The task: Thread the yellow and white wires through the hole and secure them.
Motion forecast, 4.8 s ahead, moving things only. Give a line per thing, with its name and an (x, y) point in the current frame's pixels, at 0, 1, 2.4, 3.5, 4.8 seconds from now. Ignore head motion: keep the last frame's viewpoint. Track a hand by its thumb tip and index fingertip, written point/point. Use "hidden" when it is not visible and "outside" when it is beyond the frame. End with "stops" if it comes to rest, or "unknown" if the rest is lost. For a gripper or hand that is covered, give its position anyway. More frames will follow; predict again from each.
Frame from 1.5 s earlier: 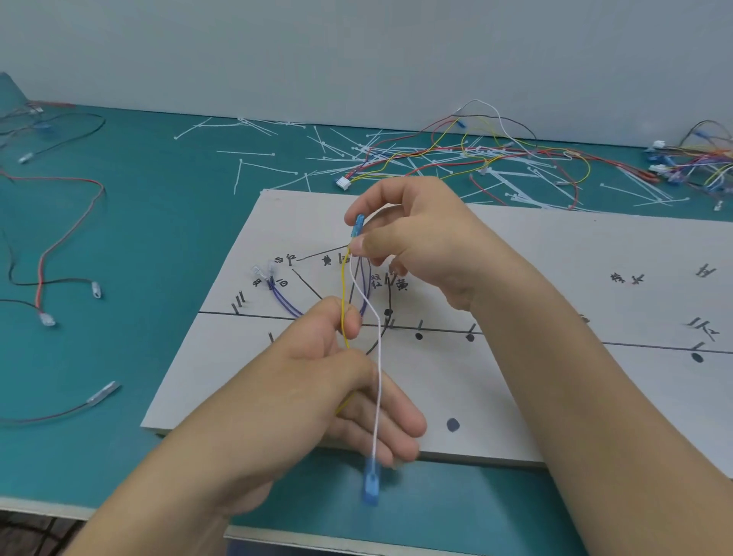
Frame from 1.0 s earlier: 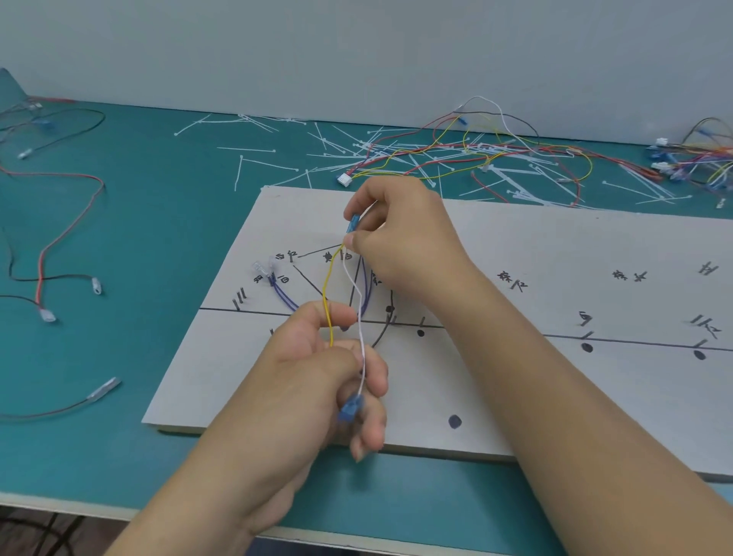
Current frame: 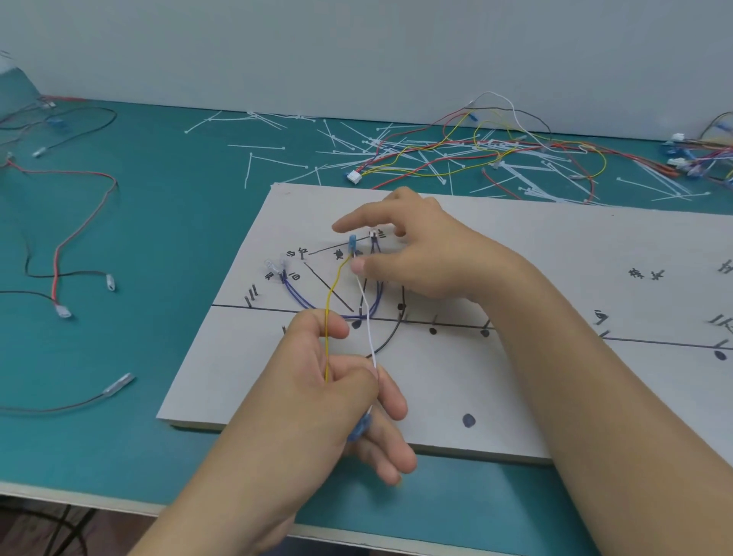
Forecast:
yellow and white wire pair with blue connectors: (334, 289) (349, 321) (357, 339) (361, 323) (355, 316)
left hand: (365, 370)/(361, 328) (325, 388)/(374, 351) (356, 395)/(367, 357) (287, 328)/(297, 313) (285, 259)/(302, 240)
right hand: (348, 260)/(331, 227) (330, 298)/(330, 286) (347, 325)/(353, 307) (355, 340)/(349, 306) (347, 333)/(333, 251)

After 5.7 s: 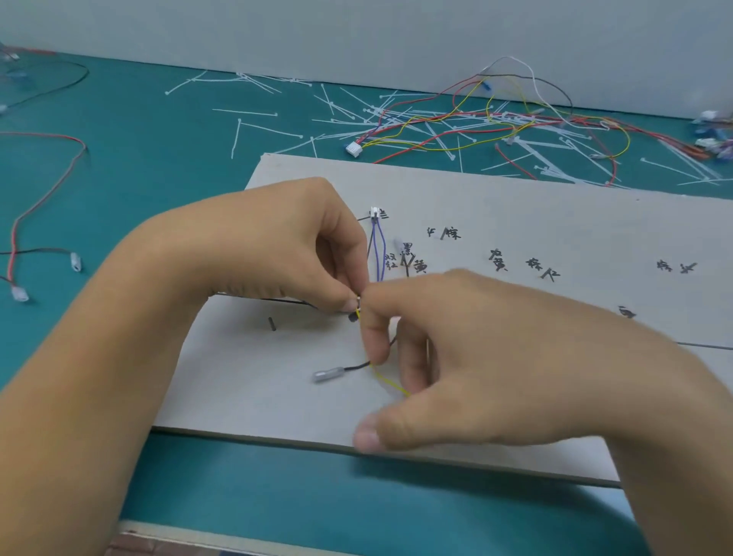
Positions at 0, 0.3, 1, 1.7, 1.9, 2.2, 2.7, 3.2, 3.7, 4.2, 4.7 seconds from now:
yellow and white wire pair with blue connectors: (360, 312) (367, 314) (413, 315) (411, 314) (411, 314) (410, 318) (411, 317) (412, 313) (416, 316) stops
left hand: (359, 302)/(367, 294) (360, 303)/(370, 297) (405, 314)/(390, 302) (411, 324)/(391, 266) (412, 332)/(392, 260) (414, 342)/(390, 263) (402, 324)/(383, 299) (405, 323)/(382, 293) (407, 319)/(395, 294) (410, 320)/(396, 295) (416, 325)/(398, 295)
right hand: (347, 446)/(373, 353) (427, 347)/(422, 331) (431, 258)/(445, 244) (403, 232)/(399, 219) (405, 236)/(404, 219) (408, 237)/(403, 232) (419, 241)/(402, 235) (416, 239)/(409, 230) (425, 243)/(409, 239) (431, 249)/(395, 241) (441, 252)/(384, 230)

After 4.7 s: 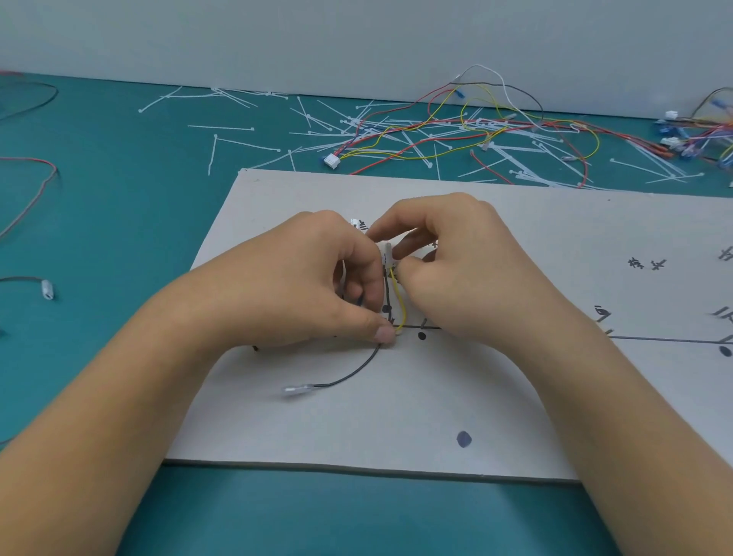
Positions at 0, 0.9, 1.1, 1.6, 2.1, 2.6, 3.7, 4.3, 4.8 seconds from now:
yellow and white wire pair with blue connectors: (401, 328) (400, 327) (398, 329) (399, 331) (399, 330) (368, 329) (366, 326) (376, 329) (383, 333)
left hand: (398, 337)/(379, 307) (394, 330)/(379, 303) (400, 337)/(388, 286) (398, 339)/(377, 263) (401, 338)/(378, 260) (395, 274)/(357, 249) (351, 324)/(353, 300) (364, 330)/(350, 302) (373, 330)/(355, 305)
right hand: (419, 262)/(362, 243) (427, 257)/(385, 257) (404, 262)/(386, 262) (412, 261)/(387, 260) (422, 262)/(374, 251) (437, 257)/(383, 237) (399, 319)/(393, 306) (404, 298)/(395, 301) (411, 264)/(395, 267)

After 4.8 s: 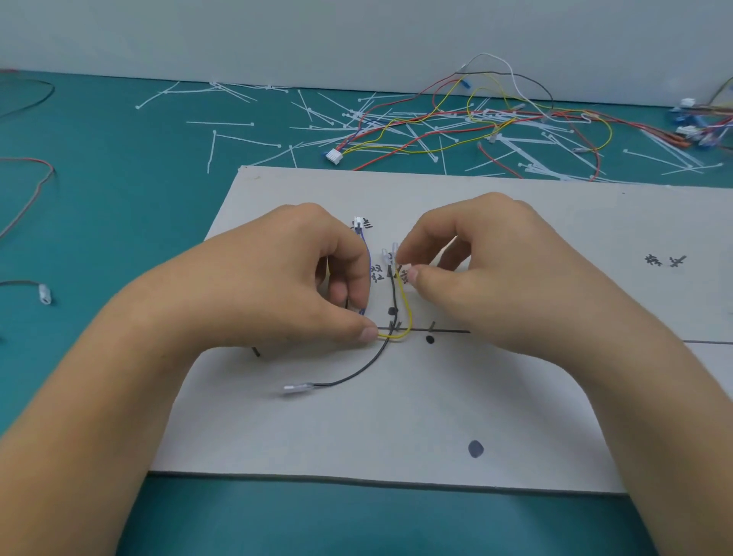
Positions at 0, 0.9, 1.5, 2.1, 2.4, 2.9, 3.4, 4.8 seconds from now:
yellow and white wire pair with blue connectors: (389, 337) (401, 330) (400, 330) (401, 330) (401, 334) (400, 333) (401, 330) (350, 322)
left hand: (379, 334)/(360, 307) (395, 331)/(376, 313) (394, 331)/(375, 312) (393, 333)/(377, 306) (396, 338)/(380, 304) (389, 332)/(376, 306) (392, 332)/(379, 303) (331, 214)/(324, 222)
right hand: (417, 264)/(401, 268) (409, 254)/(406, 261) (418, 268)/(403, 274) (414, 248)/(396, 243) (424, 252)/(389, 238) (419, 247)/(407, 252) (421, 250)/(407, 244) (446, 250)/(394, 223)

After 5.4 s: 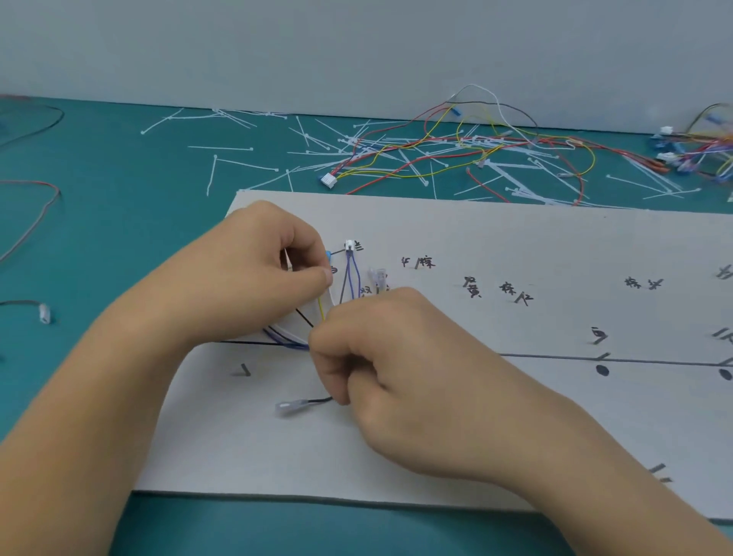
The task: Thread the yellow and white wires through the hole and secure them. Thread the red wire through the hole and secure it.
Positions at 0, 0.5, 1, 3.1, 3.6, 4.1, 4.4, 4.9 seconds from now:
long red wire: (462, 155) (462, 155) (462, 155) (480, 111) (472, 269) (420, 328) (425, 296) (459, 306)
left hand: (324, 270)/(321, 289) (363, 278)/(363, 281) (367, 192)/(354, 176) (177, 157)/(178, 182) (181, 182)/(183, 192) (282, 265)/(295, 266) (202, 266)/(217, 266) (206, 310)/(218, 292)
right hand: (379, 379)/(350, 395) (369, 368)/(351, 379) (386, 340)/(361, 343) (577, 114)/(584, 146) unknown

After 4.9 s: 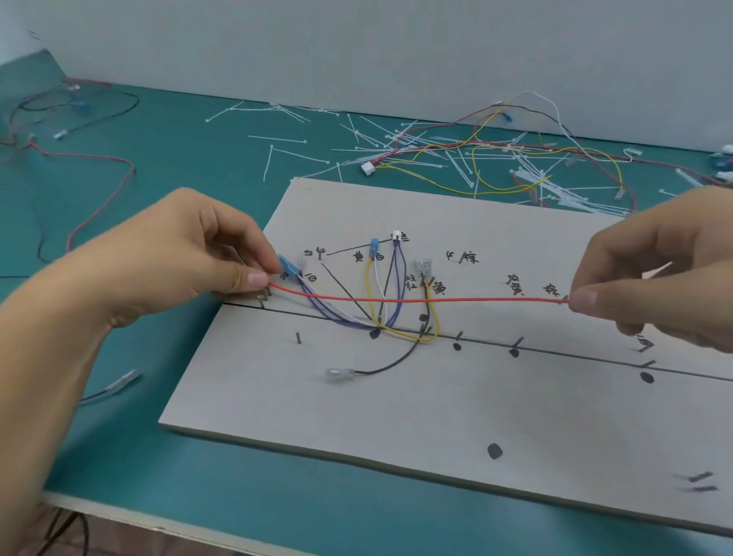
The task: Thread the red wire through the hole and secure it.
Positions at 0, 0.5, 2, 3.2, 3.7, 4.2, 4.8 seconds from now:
yellow and white wire pair with blue connectors: (381, 327) (381, 327) (381, 327) (421, 362) (431, 343) (430, 338) (425, 332)
long red wire: (504, 299) (508, 326) (528, 348) (484, 341) (516, 346) stops
left hand: (264, 280)/(276, 265) (266, 291)/(270, 267) (508, 305)/(502, 292) (411, 355)/(410, 323) (417, 336)/(398, 320) (416, 337)/(398, 324) (420, 338)/(405, 321)
right hand: (587, 292)/(564, 283) (582, 350)/(559, 340) (539, 342)/(533, 329) (491, 342)/(483, 324) (464, 281)/(472, 274) (467, 272)/(476, 265) (422, 259)/(424, 257)

